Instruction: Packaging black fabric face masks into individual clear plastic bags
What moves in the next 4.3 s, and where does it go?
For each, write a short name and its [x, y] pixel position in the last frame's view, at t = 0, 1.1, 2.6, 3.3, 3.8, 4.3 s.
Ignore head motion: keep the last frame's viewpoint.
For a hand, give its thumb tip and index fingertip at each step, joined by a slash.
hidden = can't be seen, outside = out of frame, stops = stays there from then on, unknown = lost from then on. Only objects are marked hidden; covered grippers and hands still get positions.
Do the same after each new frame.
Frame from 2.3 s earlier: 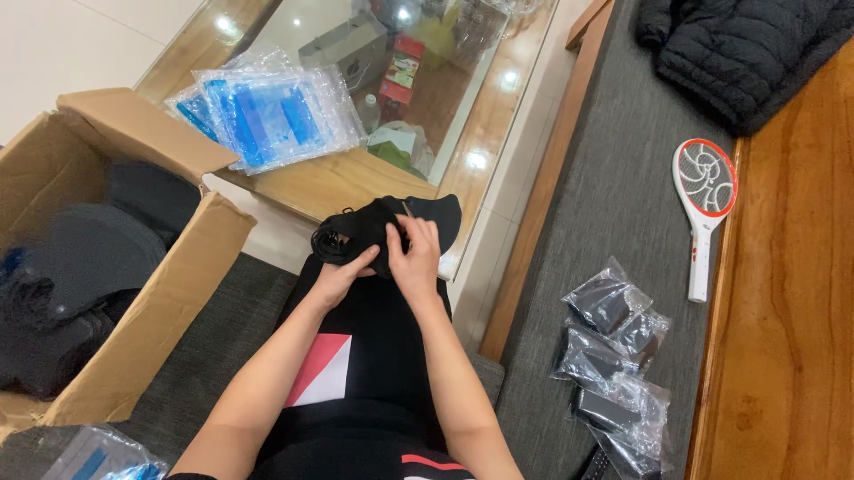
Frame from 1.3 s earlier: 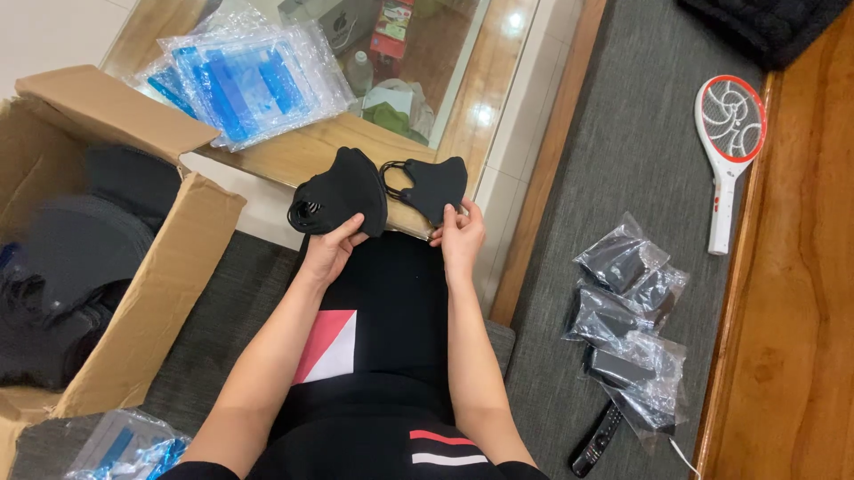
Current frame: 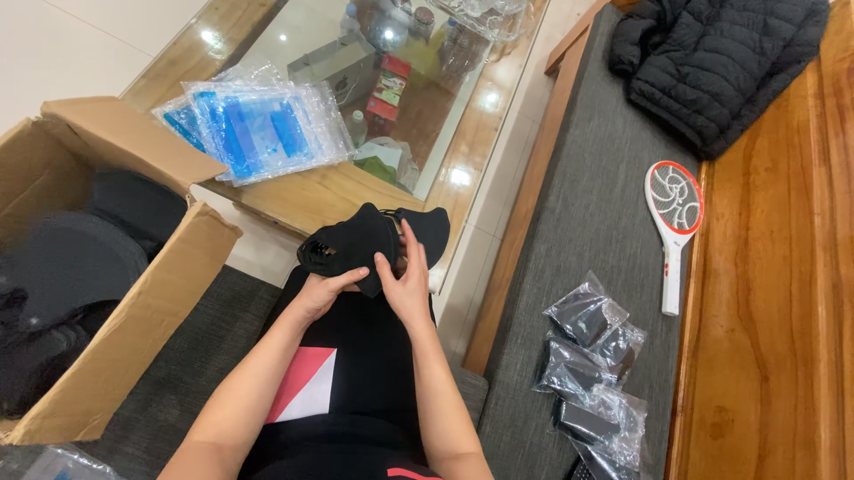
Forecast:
black fabric face mask: hidden [366, 239] [427, 235] stops
right hand: [377, 256]/[403, 220] [384, 255]/[381, 246] [433, 258]/[454, 255] [421, 260]/[431, 236] [422, 260]/[431, 237] [412, 245]/[422, 219]

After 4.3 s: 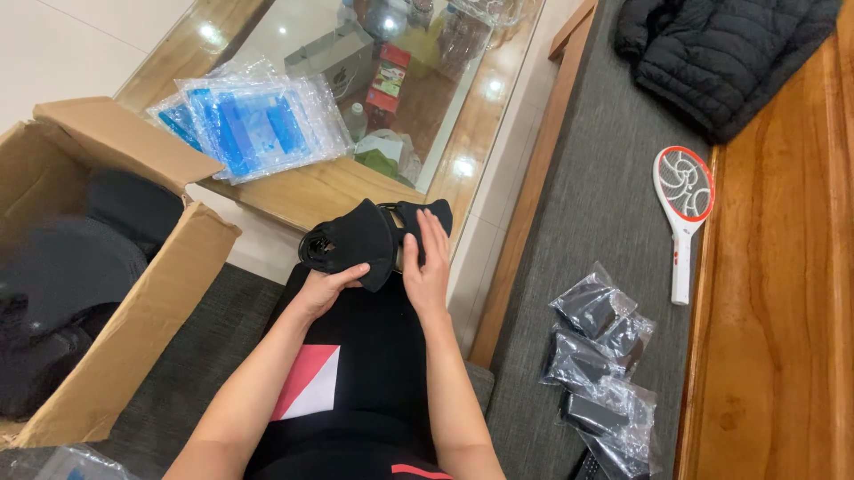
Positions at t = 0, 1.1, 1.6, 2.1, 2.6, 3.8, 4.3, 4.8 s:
black fabric face mask: hidden [361, 230] [406, 228] [426, 225] stops
left hand: [366, 266]/[359, 241] [364, 264]/[357, 241] [358, 258]/[349, 236] [353, 256]/[343, 230] [358, 258]/[348, 230] [364, 268]/[355, 242] [367, 270]/[361, 245] [371, 273]/[369, 254]
right hand: [409, 237]/[418, 210] [379, 257]/[379, 251] [418, 254]/[424, 250] [437, 250]/[441, 249] [432, 250]/[453, 238] [377, 258]/[400, 230] [378, 239]/[392, 207] [378, 242]/[386, 239]

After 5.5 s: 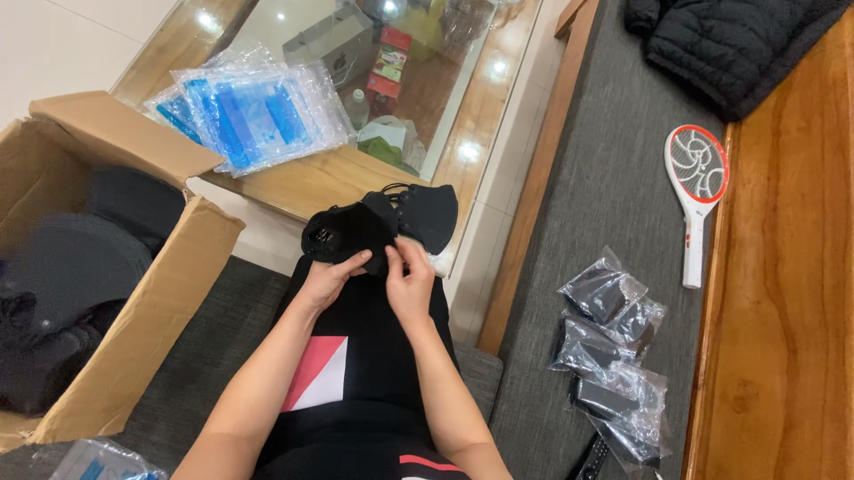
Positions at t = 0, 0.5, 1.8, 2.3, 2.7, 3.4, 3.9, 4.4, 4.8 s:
stack of black face masks: [340, 235] [339, 227] [345, 230] [348, 233] [348, 232] [352, 235] [356, 241] [351, 247] [351, 249]
black fabric face mask: [364, 231] [429, 209] stops
left hand: [368, 254]/[360, 232] [354, 243]/[346, 222] [361, 251]/[353, 225] [365, 251]/[355, 225] [364, 249]/[354, 224] [366, 248]/[361, 227] [371, 261]/[365, 235] [378, 265]/[372, 245] [381, 263]/[375, 243]
right hand: [392, 246]/[393, 240] [439, 236]/[440, 237] [429, 237]/[441, 225] [428, 238]/[441, 224] [426, 238]/[440, 224] [437, 238]/[445, 223] [388, 247]/[405, 212] [382, 232]/[381, 208] [380, 234]/[380, 223]

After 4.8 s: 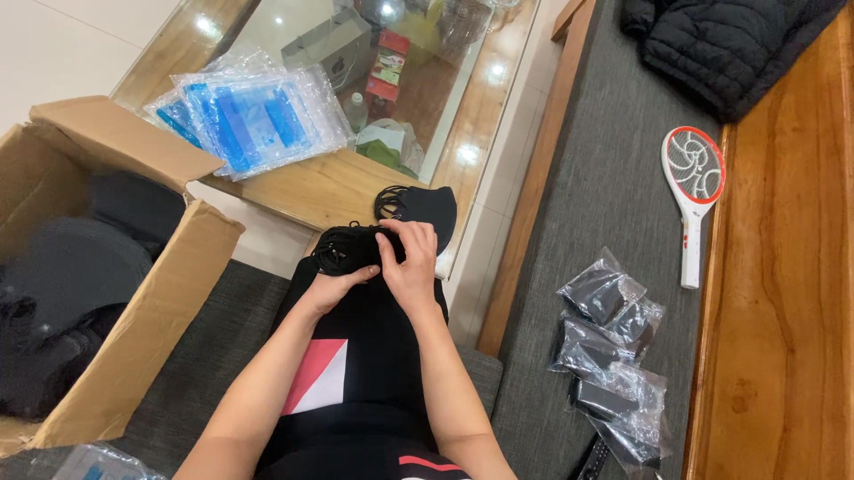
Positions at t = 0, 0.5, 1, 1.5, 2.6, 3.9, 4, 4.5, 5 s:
stack of black face masks: [351, 249] [343, 237] [342, 236] [344, 232] [347, 232] [356, 235] [356, 235] [358, 240] [353, 248]
black fabric face mask: hidden [362, 228] [359, 249] [427, 215] stops
left hand: [381, 263]/[374, 244] [364, 255]/[358, 236] [366, 260]/[359, 238] [365, 252]/[356, 236] [366, 251]/[362, 238] [370, 259]/[364, 236] [370, 261]/[364, 237] [374, 261]/[368, 240] [381, 265]/[377, 245]
right hand: [380, 234]/[380, 223] [376, 255]/[374, 247] [395, 247]/[393, 241] [439, 239]/[445, 236] [430, 236]/[441, 225] [381, 247]/[401, 219] [383, 248]/[403, 220] [384, 249]/[406, 220] [390, 238]/[391, 212]

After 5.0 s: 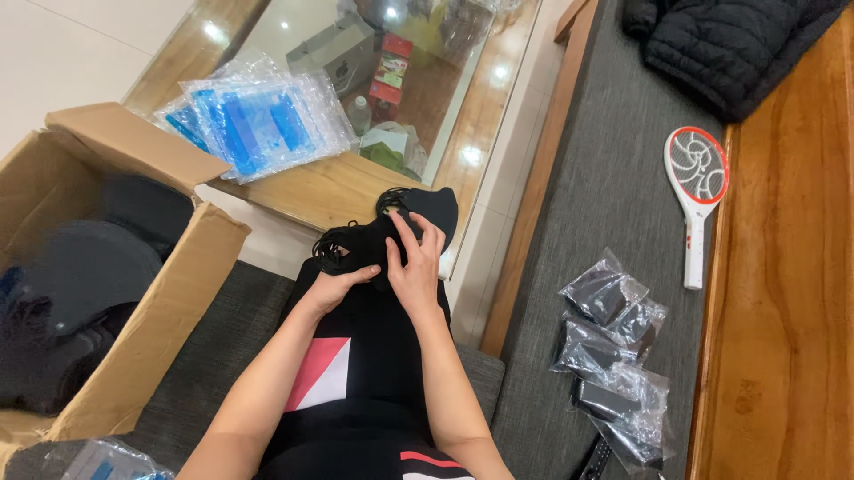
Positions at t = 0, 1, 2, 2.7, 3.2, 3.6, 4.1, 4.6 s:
stack of black face masks: [355, 248] [343, 247] [345, 238] [368, 248] [378, 252] [380, 255] [371, 251] [352, 235]
black fabric face mask: hidden [379, 228] [431, 203] [436, 199] stops
left hand: [382, 265]/[379, 246] [379, 255]/[362, 238] [363, 253]/[347, 236] [384, 263]/[366, 244] [395, 267]/[376, 246] [394, 274]/[381, 253] [392, 268]/[380, 252] [383, 247]/[360, 237]
right hand: [391, 239]/[392, 213] [413, 244]/[416, 237] [441, 232]/[454, 225] [442, 226]/[444, 218] [401, 245]/[415, 215] [406, 235]/[415, 207] [406, 230]/[409, 222] [396, 249]/[395, 239]

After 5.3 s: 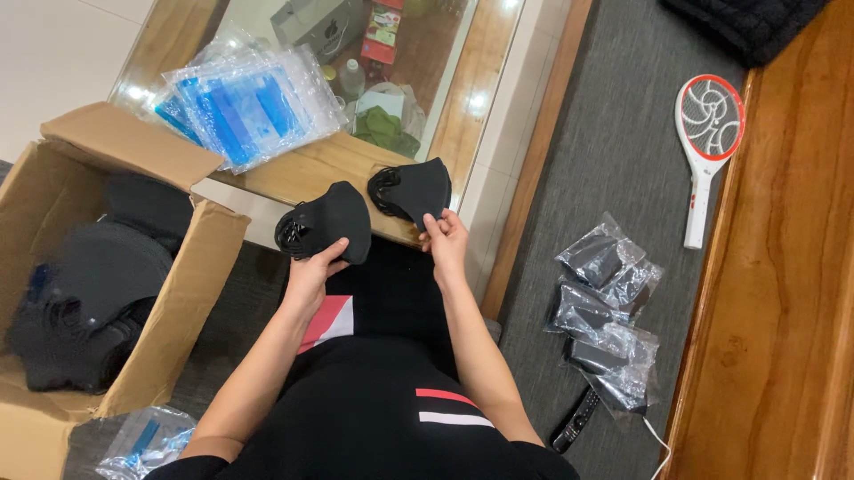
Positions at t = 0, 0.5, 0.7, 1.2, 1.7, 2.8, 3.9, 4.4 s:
stack of black face masks: [327, 224] [334, 228] [336, 230] [341, 229] [350, 231] [372, 251] [340, 226] [332, 227]
left hand: [351, 238]/[329, 222] [355, 241]/[331, 223] [358, 244]/[335, 226] [364, 244]/[342, 224] [371, 246]/[353, 226] [387, 269]/[376, 247] [373, 240]/[354, 224] [362, 241]/[348, 232]
right hand: [427, 217]/[430, 213] [431, 219]/[443, 212] [432, 218]/[444, 212] [429, 214]/[441, 202] [431, 213]/[440, 201] [396, 223]/[397, 202] [375, 244]/[374, 232] [397, 228]/[399, 218]

